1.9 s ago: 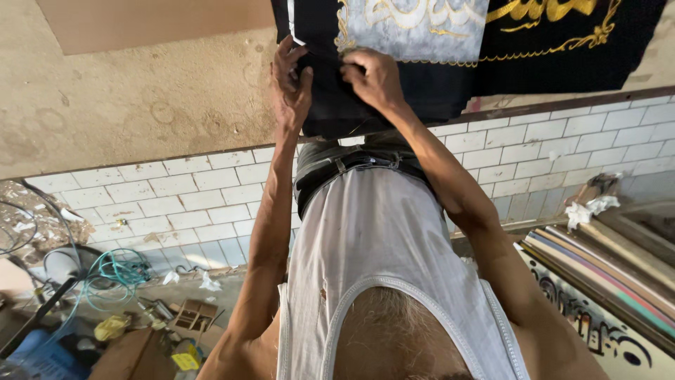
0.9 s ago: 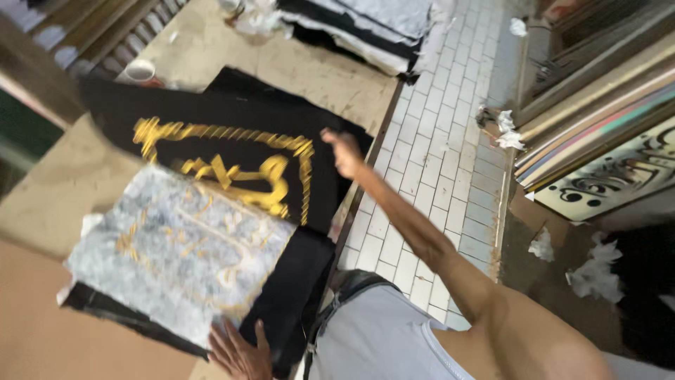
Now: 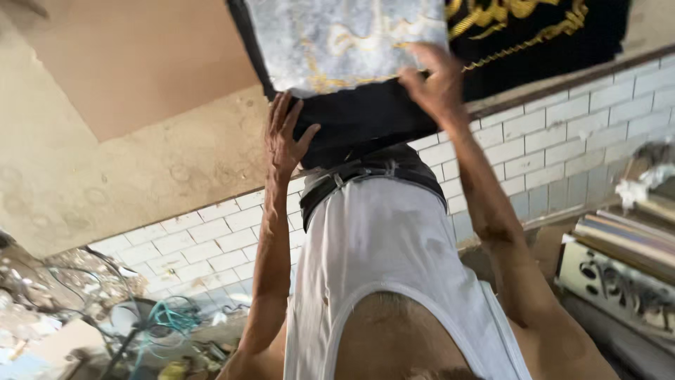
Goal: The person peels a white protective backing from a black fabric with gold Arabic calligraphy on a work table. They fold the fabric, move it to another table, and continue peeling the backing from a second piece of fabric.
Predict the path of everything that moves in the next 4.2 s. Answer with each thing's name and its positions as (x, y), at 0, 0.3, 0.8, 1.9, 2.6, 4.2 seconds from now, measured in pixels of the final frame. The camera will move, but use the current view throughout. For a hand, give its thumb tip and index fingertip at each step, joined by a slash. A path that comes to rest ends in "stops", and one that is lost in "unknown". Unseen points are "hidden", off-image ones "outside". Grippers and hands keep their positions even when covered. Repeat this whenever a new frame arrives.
white backing sheet: (348, 42) (348, 42) (346, 38) (329, 7) outside outside
left hand: (317, 126)/(301, 102) (297, 124)/(299, 115) (299, 122)/(300, 115) (340, 88)/(296, 58) (326, 12)/outside outside
right hand: (402, 71)/(409, 51) (331, 105)/(327, 79) (308, 86)/(308, 80) (339, 10)/(344, 0) outside (364, 76)/(401, 32)

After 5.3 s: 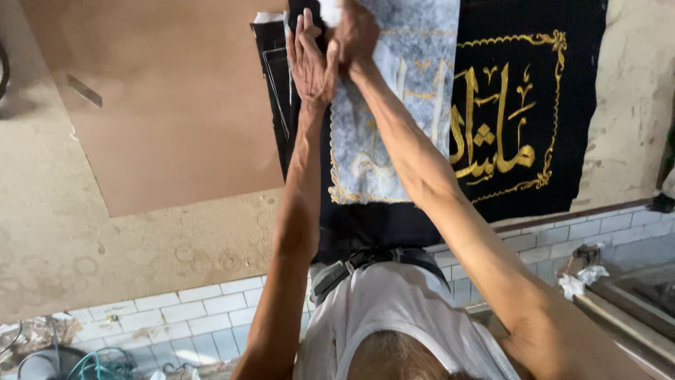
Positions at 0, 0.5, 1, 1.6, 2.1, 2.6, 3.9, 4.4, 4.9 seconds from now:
white backing sheet: (337, 13) (419, 22) (489, 29) (496, 44) (544, 111) (582, 163) hidden hidden hidden
left hand: (337, 34)/(313, 14) (336, 31)/(329, 1) (338, 33)/(331, 5) (417, 48)/(406, 8) (427, 72)/(413, 21) (423, 60)/(402, 10) (441, 96)/(440, 51) (440, 96)/(439, 49) (421, 63)/(399, 17)

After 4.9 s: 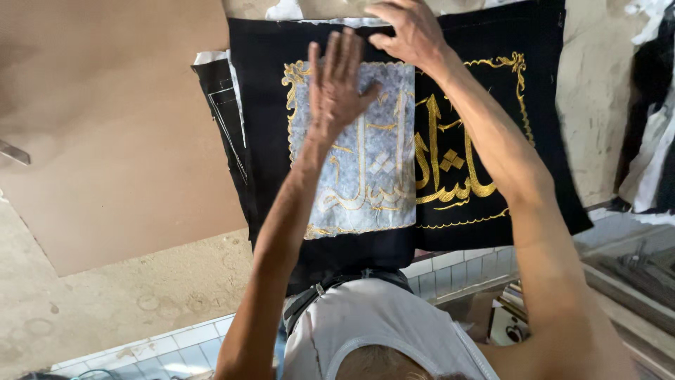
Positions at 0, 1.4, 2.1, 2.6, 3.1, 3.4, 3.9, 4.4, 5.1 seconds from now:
black fabric with gold calligraphy: (332, 146) (332, 146) (332, 146) (332, 146) (332, 146) (332, 146) (340, 232) (340, 236) (471, 210)
small white backing scrap: (364, 21) hidden (451, 35) (451, 35) hidden hidden hidden hidden hidden
left hand: (381, 84)/(356, 38) (401, 34)/(393, 10) (411, 22)/(411, 15) unknown

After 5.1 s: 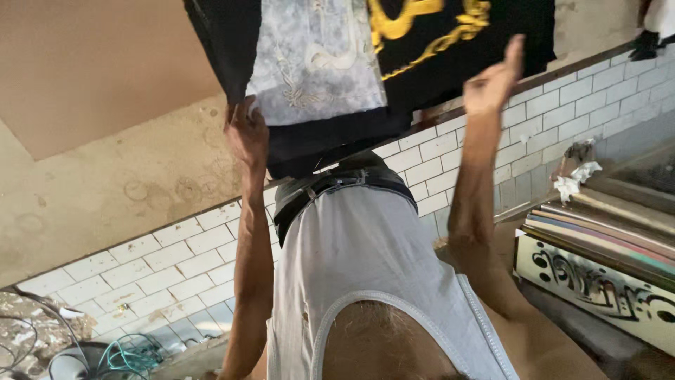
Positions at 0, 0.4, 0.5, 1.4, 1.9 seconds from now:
black fabric with gold calligraphy: (464, 42) (473, 21) stops
white backing sheet: (316, 63) (328, 69) (328, 65) (333, 67) (346, 44)
left hand: (256, 111)/(252, 99) (248, 118)/(234, 105) (251, 119)/(238, 106) (289, 84)/(260, 60) (308, 101)/(268, 70)
right hand: (516, 44)/(506, 39) (592, 45)/(590, 46) (449, 37)/(452, 29) (306, 94)/(311, 81) outside

